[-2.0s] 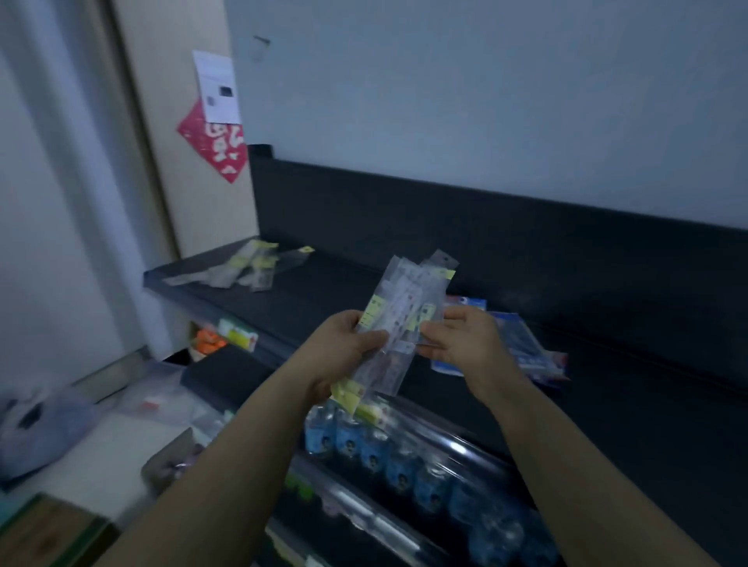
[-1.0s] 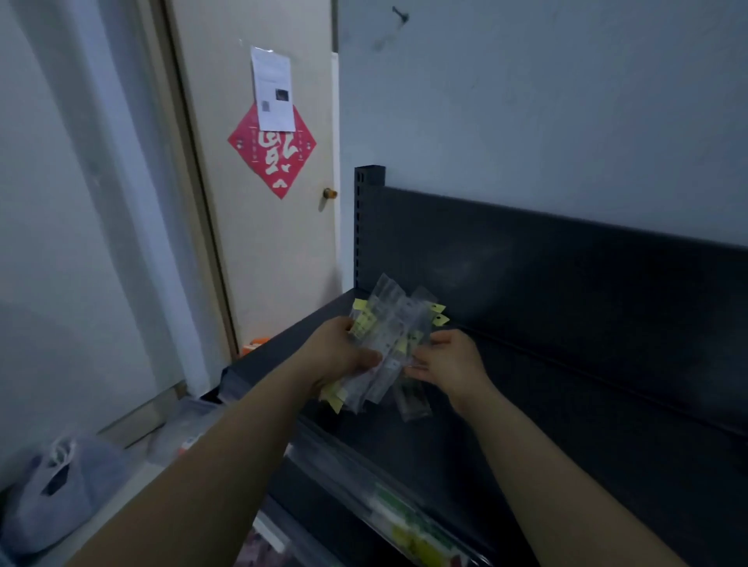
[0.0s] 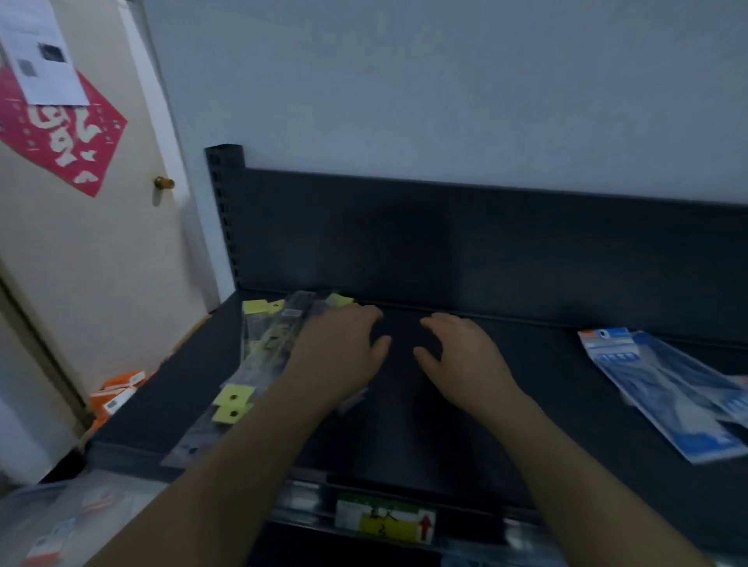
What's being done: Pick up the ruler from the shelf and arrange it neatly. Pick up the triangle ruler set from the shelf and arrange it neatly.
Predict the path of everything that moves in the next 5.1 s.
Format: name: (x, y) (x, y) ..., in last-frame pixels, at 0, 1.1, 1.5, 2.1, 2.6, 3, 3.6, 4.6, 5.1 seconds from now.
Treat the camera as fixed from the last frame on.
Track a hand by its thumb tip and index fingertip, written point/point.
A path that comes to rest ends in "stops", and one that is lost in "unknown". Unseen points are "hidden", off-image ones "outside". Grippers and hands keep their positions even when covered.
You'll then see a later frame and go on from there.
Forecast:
left hand: (391, 328)/(382, 306) outside outside outside outside outside outside outside outside
right hand: (413, 343)/(419, 311) outside outside outside outside outside outside outside outside

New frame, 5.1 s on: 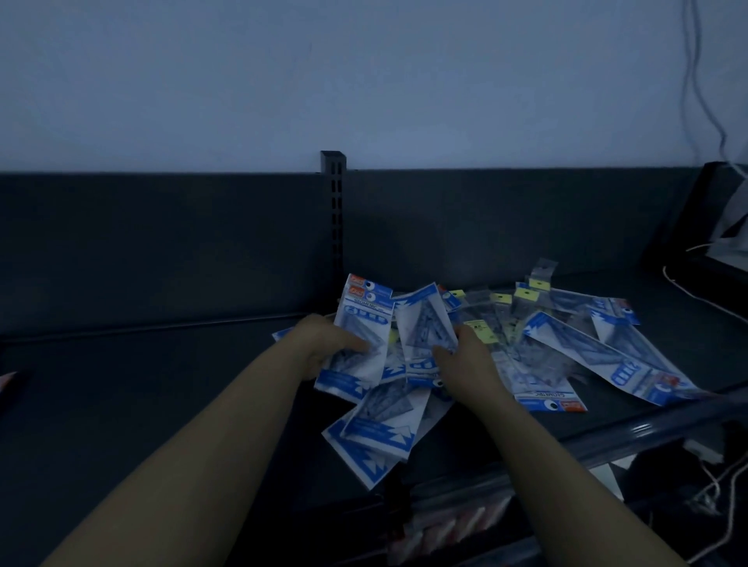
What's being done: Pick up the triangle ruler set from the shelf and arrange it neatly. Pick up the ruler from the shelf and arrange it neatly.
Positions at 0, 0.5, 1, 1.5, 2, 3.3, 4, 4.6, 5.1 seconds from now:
bunch of blue triangle ruler packs: (368, 337) (343, 340) outside outside outside outside stops
bunch of clear rulers with yellow labels: (493, 339) (493, 339) (493, 339) (493, 339) (493, 339) (493, 339) (493, 339) (491, 363) (488, 346)
left hand: (372, 351)/(361, 344) (332, 337)/(332, 333) (77, 375)/(81, 365) outside outside (337, 359)/(340, 336) (467, 390)/(462, 346) (447, 366)/(456, 345) (448, 359)/(438, 341)
right hand: (436, 340)/(440, 333) (419, 332)/(415, 332) (184, 353)/(194, 341) outside outside (413, 396)/(430, 363) (501, 374)/(521, 372) (523, 377)/(546, 401) (506, 394)/(529, 412)

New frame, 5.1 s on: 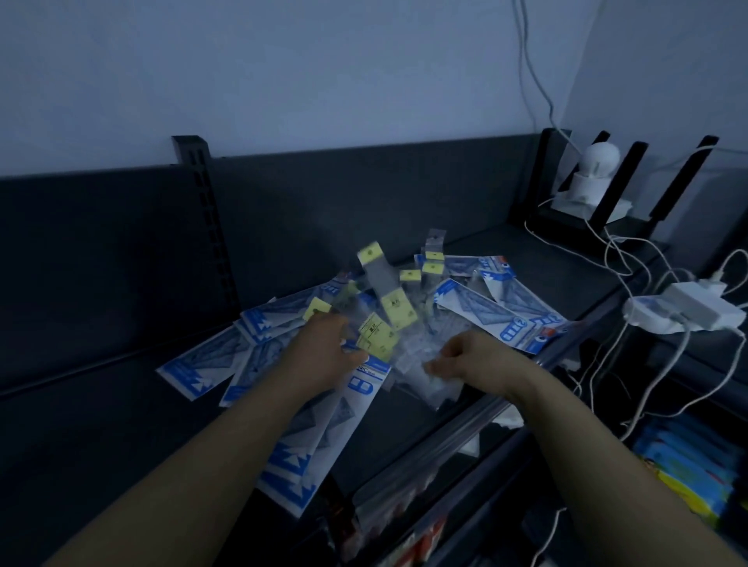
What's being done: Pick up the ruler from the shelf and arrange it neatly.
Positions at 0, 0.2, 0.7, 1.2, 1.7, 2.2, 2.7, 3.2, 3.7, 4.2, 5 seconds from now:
bunch of clear rulers with yellow labels: (400, 325) (421, 323) (374, 296) (340, 320) (341, 322) (356, 310) (313, 327) outside hidden hidden hidden
left hand: (365, 348)/(352, 332) (375, 336)/(357, 337) (387, 306)/(387, 300) (348, 330)/(349, 321) (349, 330)/(349, 322) (360, 321)/(361, 311) (312, 328)/(309, 323) (9, 513)/outside unknown
right hand: (424, 369)/(446, 380) (449, 343)/(457, 351) (428, 326)/(426, 332) (419, 306)/(427, 323) (391, 338)/(427, 332) (438, 306)/(448, 323) (345, 312)/(368, 335) (65, 455)/(103, 483) unknown

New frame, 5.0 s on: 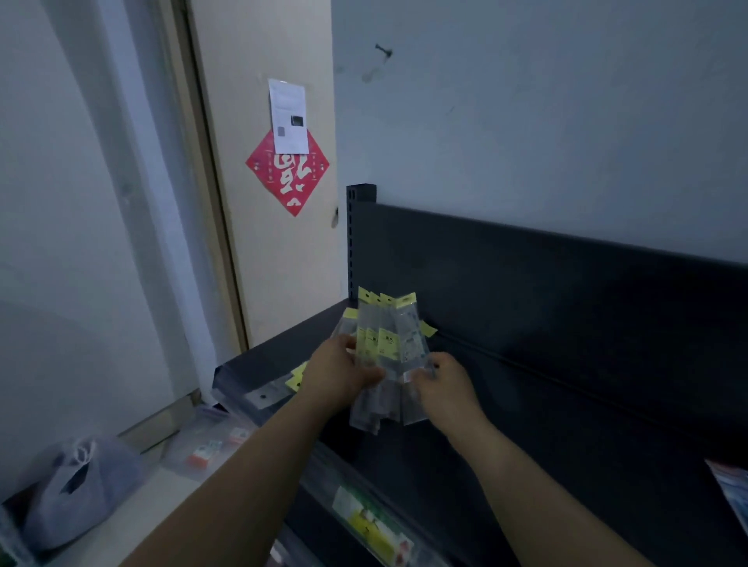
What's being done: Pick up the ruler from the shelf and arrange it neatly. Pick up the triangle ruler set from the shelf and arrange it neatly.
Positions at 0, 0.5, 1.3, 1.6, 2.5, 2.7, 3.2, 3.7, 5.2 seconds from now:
bunch of clear rulers with yellow labels: (387, 357) (382, 365) (404, 350) stops
left hand: (385, 373)/(368, 351) (396, 363)/(387, 342) outside unknown
right hand: (409, 370)/(413, 364) (429, 378)/(444, 354) outside unknown

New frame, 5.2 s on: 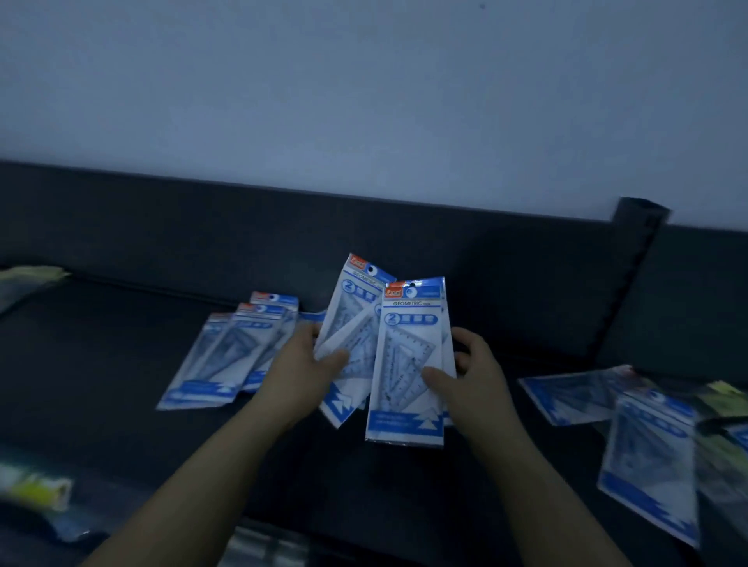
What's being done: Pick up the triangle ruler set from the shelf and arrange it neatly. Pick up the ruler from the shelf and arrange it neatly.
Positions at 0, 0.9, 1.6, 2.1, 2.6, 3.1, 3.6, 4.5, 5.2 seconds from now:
bunch of blue triangle ruler packs: (395, 357) (281, 369) stops
left hand: (346, 345)/(335, 337) (275, 343)/(273, 324) (605, 410)/(598, 390) (733, 418)/(711, 413) outside outside outside outside outside
right hand: (424, 365)/(446, 330) (318, 371)/(339, 337) (668, 459)/(689, 427) outside outside outside outside outside outside

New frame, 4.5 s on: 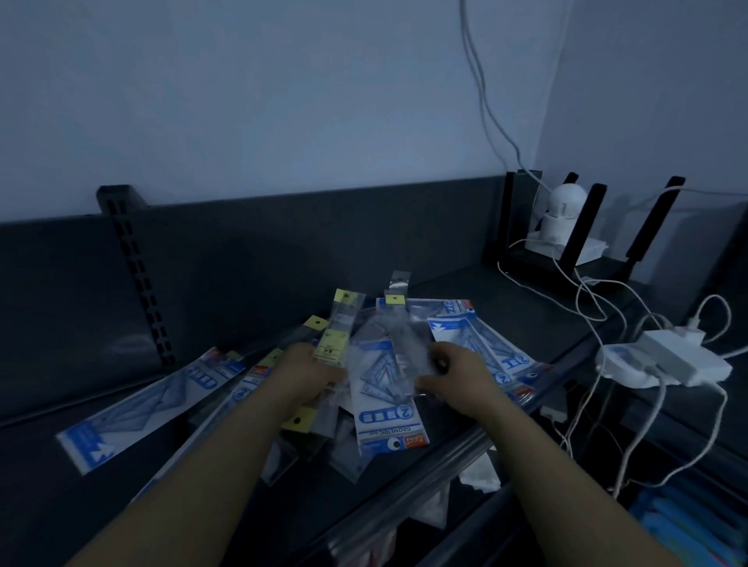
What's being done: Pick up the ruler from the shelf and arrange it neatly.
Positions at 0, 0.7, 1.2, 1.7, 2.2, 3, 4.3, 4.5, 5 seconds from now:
bunch of clear rulers with yellow labels: (337, 357) (327, 359) (280, 368) outside hidden hidden hidden hidden hidden
left hand: (345, 371)/(336, 369) (333, 366)/(331, 366) (266, 389)/(282, 378) outside unknown
right hand: (415, 381)/(428, 354) (435, 348)/(431, 353) (325, 353)/(322, 360) outside unknown

